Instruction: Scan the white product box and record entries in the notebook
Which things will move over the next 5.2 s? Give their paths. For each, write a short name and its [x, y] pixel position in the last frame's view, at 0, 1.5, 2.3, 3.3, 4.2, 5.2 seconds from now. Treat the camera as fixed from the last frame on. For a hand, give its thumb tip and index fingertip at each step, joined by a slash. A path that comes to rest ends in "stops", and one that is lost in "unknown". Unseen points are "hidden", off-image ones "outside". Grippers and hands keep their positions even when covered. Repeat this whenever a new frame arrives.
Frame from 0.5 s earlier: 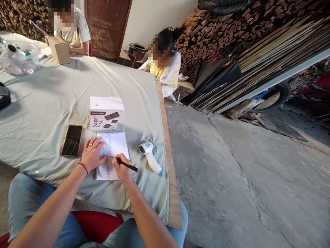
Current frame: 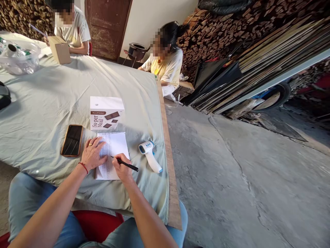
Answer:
white and blue handheld scanner (thermometer gun): [150, 155] [150, 155] [150, 155] [150, 155] [132, 128] [120, 135]
left hand: [105, 156]/[106, 144] [104, 156]/[107, 145] [105, 156]/[106, 145] [100, 122]/[93, 112] [103, 128]/[97, 120] [108, 130]/[99, 119]
right hand: [115, 158]/[114, 159] [115, 158]/[114, 160] [119, 156]/[116, 155] [149, 153]/[153, 146] [133, 132]/[126, 139] [121, 135]/[118, 144]

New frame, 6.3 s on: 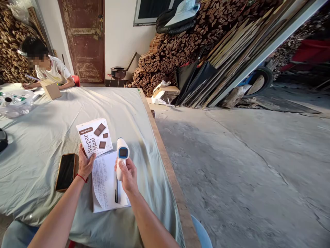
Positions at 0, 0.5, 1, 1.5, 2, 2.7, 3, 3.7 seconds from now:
white and blue handheld scanner (thermometer gun): [122, 156] [135, 157] [137, 162] stops
black pen: [117, 188] [117, 188] [116, 193] [102, 206] [116, 202] [115, 200] [117, 198] [118, 195]
right hand: [120, 160]/[117, 161] [132, 163]/[138, 159] [118, 177]/[116, 171] [106, 182]/[107, 175] [110, 187]/[111, 186] stops

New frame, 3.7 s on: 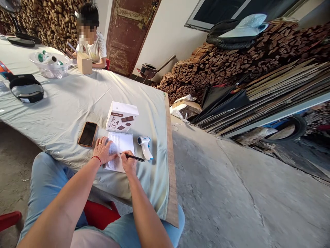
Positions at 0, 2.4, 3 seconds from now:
white and blue handheld scanner (thermometer gun): [145, 147] [143, 134] [154, 130]
left hand: [115, 155]/[113, 143] [115, 121]/[110, 116] [112, 117]/[110, 114]
right hand: [123, 153]/[122, 155] [143, 139]/[145, 136] [153, 134]/[149, 131]

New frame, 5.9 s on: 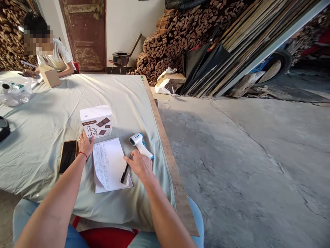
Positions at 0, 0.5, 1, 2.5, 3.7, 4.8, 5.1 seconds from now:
black pen: [125, 170] [128, 164] [140, 163] [124, 166] stops
left hand: [93, 138]/[87, 132] [96, 152]/[97, 149] [98, 151]/[99, 146] [104, 156]/[99, 145] stops
right hand: [127, 156]/[130, 155] [129, 155]/[126, 150] [129, 156]/[124, 153] [111, 164]/[111, 166] stops

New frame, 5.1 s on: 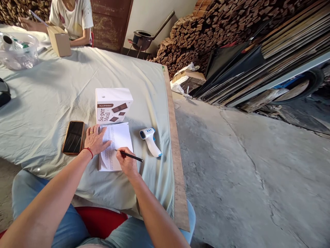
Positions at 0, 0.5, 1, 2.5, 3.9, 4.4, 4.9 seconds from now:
white Super Meal product box: [113, 106] [113, 106] [113, 106] [113, 106] [113, 106] [111, 102] [118, 97]
white and blue handheld scanner (thermometer gun): [150, 141] [150, 141] [150, 141] [150, 141] [150, 141] [148, 135] [132, 119]
black pen: [129, 155] [131, 154] [131, 154] [123, 151] [124, 147] stops
left hand: [110, 142]/[105, 129] [109, 142]/[105, 129] [109, 141]/[106, 129] [107, 142]/[103, 130] [106, 140]/[102, 131] [103, 117]/[96, 108] [99, 110]/[99, 110]
right hand: [118, 152]/[117, 153] [118, 151]/[118, 153] [119, 151]/[118, 153] [129, 147]/[128, 141] [138, 144]/[140, 138] [145, 142]/[148, 135] [130, 125]/[121, 129]

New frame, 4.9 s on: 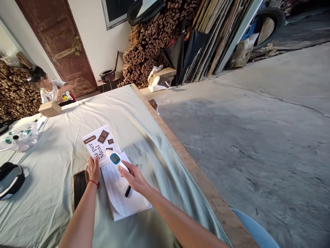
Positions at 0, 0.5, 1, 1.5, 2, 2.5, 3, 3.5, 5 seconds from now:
white Super Meal product box: [102, 144] [101, 144] [100, 144] [102, 144] [102, 145] [102, 147] [103, 153] stops
white and blue handheld scanner (thermometer gun): [117, 161] [114, 160] [115, 163] [119, 163] [132, 152] [155, 164] stops
black pen: [129, 187] [129, 187] [129, 187] [129, 187] [129, 187] [129, 187] [132, 176] [148, 193] [138, 195]
left hand: [95, 157]/[97, 156] [97, 157]/[98, 155] [99, 157]/[99, 155] [105, 159]/[99, 155] unknown
right hand: [118, 167]/[116, 171] [114, 165]/[117, 170] [113, 166]/[117, 171] [116, 166]/[119, 171] [131, 161]/[134, 158] [141, 171]/[133, 170] [138, 177]/[138, 176] [128, 190]/[129, 187] [128, 194]/[127, 195]

